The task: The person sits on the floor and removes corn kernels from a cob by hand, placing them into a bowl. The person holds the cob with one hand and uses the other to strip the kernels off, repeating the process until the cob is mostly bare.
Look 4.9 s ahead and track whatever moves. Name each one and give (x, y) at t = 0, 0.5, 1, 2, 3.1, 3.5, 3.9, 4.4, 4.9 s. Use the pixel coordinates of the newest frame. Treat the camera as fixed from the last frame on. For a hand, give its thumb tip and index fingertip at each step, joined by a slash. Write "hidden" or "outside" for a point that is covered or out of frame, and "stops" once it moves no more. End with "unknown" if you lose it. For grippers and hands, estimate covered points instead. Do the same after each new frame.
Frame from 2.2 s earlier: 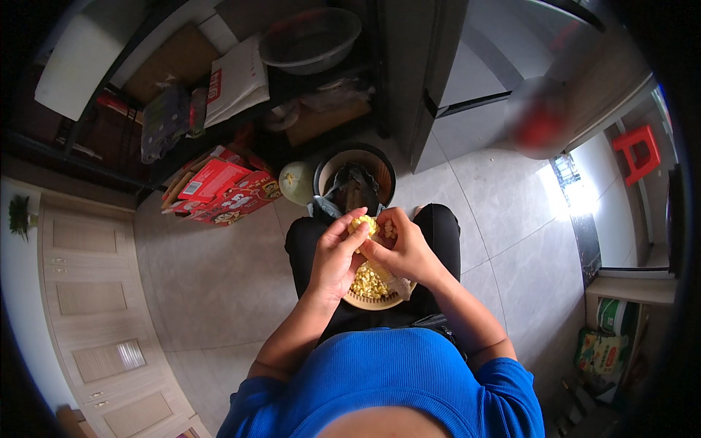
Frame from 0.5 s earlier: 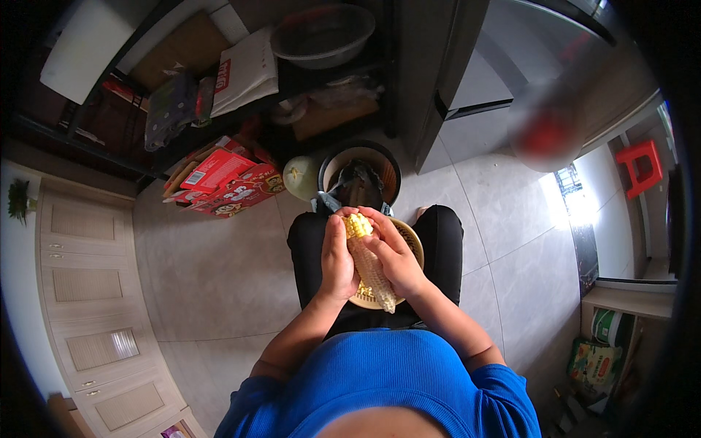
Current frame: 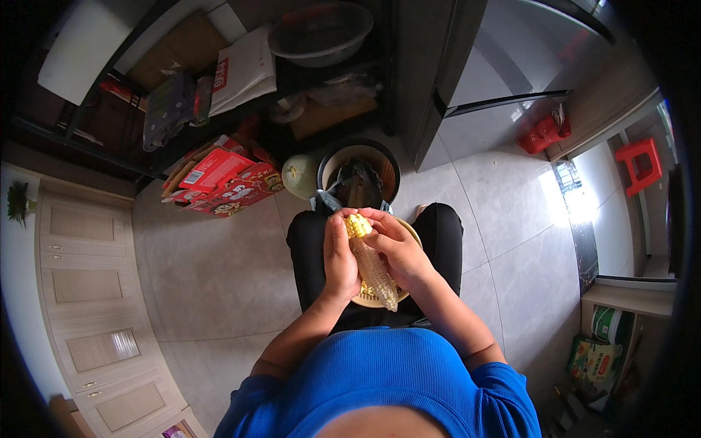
partly shelled corn cob: (371, 263) (372, 260) (372, 260) (369, 262) (376, 262) (376, 247) (407, 225) (400, 228) (389, 216)
left hand: (333, 220)/(354, 213) (334, 214)/(355, 211) (340, 214)/(358, 213) (339, 217)/(355, 214) (346, 219)/(362, 216) (353, 220)/(361, 208) (383, 247)/(382, 216) (371, 233)/(388, 230) (359, 221)/(381, 219)
right hand: (367, 236)/(359, 212) (365, 235)/(361, 212) (369, 237)/(365, 216) (381, 239)/(380, 233) (373, 236)/(377, 227) (376, 230)/(379, 224) (393, 238)/(393, 229) (391, 261)/(386, 244) (385, 256)/(385, 242)

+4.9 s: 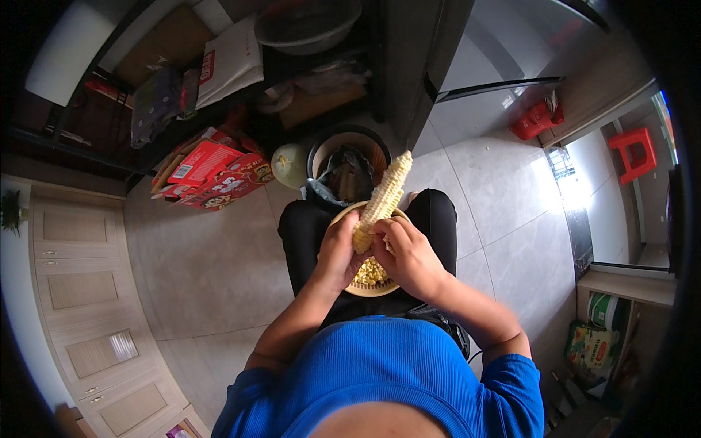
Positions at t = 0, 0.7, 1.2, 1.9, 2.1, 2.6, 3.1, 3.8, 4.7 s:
partly shelled corn cob: (382, 203) (378, 202) (379, 203) (385, 195) (382, 197) (385, 200) (379, 195) (382, 211) (397, 212)
left hand: (351, 209)/(374, 206) (343, 216)/(366, 202) (347, 219)/(369, 202) (390, 253)/(376, 199) (390, 252)/(373, 200) (390, 256)/(377, 203) (388, 255)/(371, 199) (340, 240)/(372, 213) (364, 245)/(365, 212)
right hand: (379, 243)/(378, 229) (368, 238)/(368, 228) (373, 235)/(372, 229) (383, 239)/(385, 227) (383, 237)/(386, 227) (385, 242)/(383, 228) (388, 248)/(388, 234) (416, 232)/(408, 224) (378, 241)/(373, 228)

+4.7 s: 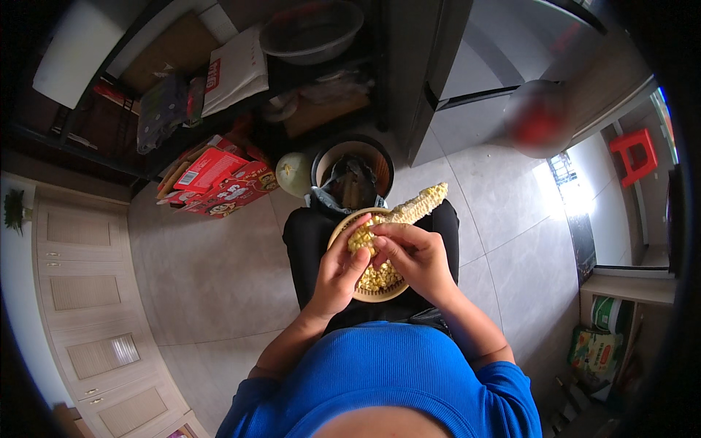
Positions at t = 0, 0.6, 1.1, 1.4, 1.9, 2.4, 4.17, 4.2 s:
partly shelled corn cob: (398, 217) (377, 201) (378, 235) (343, 240) (357, 243) (365, 247) (372, 265) (372, 265)
left hand: (366, 249)/(367, 217) (330, 229)/(345, 207) (318, 225)/(337, 219) (307, 210)/(320, 211) (346, 205)/(346, 214) (355, 206)/(356, 215) (365, 221)/(366, 223) (365, 221)/(366, 224)
right hand: (379, 245)/(374, 232) (400, 229)/(393, 227) (401, 241)/(395, 210) (380, 248)/(370, 236) (369, 251)/(370, 251) (378, 242)/(374, 243) (367, 246)/(371, 245) (367, 246)/(371, 246)

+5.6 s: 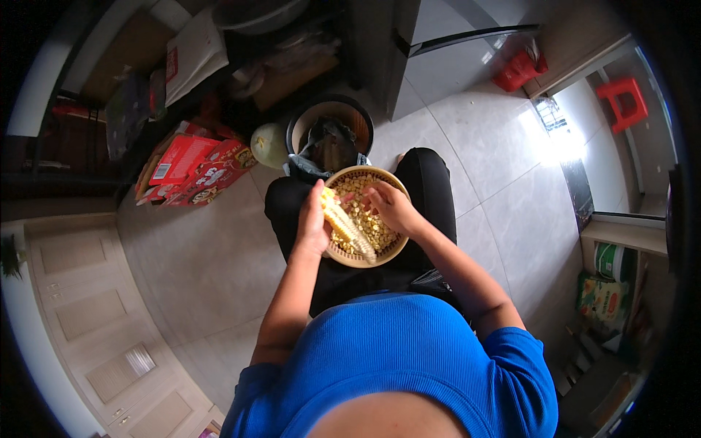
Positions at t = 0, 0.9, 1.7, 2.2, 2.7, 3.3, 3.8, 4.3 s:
partly shelled corn cob: (346, 224) (324, 225) (340, 209) (343, 214) (348, 214) (356, 221) (356, 231) (355, 233)
left hand: (320, 179)/(336, 189) (296, 181)/(313, 193) (328, 172)/(328, 177) (327, 176)/(328, 180) (336, 174)/(334, 180) (335, 175)/(340, 184) (333, 184)/(342, 192) (339, 187)/(342, 191)
right hand: (368, 192)/(365, 195) (369, 215)/(362, 206) (349, 209)/(348, 206) (351, 210)/(351, 209) (349, 206)/(350, 213) (349, 203)/(352, 202) (346, 212)/(351, 213) (343, 218)/(348, 215)

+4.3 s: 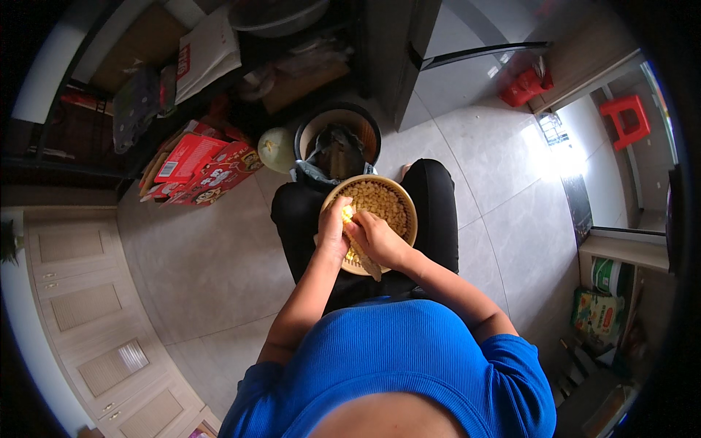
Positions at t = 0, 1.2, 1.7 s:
partly shelled corn cob: (360, 242) (343, 248) (331, 256)
left hand: (346, 196)/(349, 200) (322, 206)/(332, 208) (307, 213)/(311, 223)
right hand: (349, 227)/(354, 225) (390, 214)/(383, 208) (373, 202)/(370, 198)

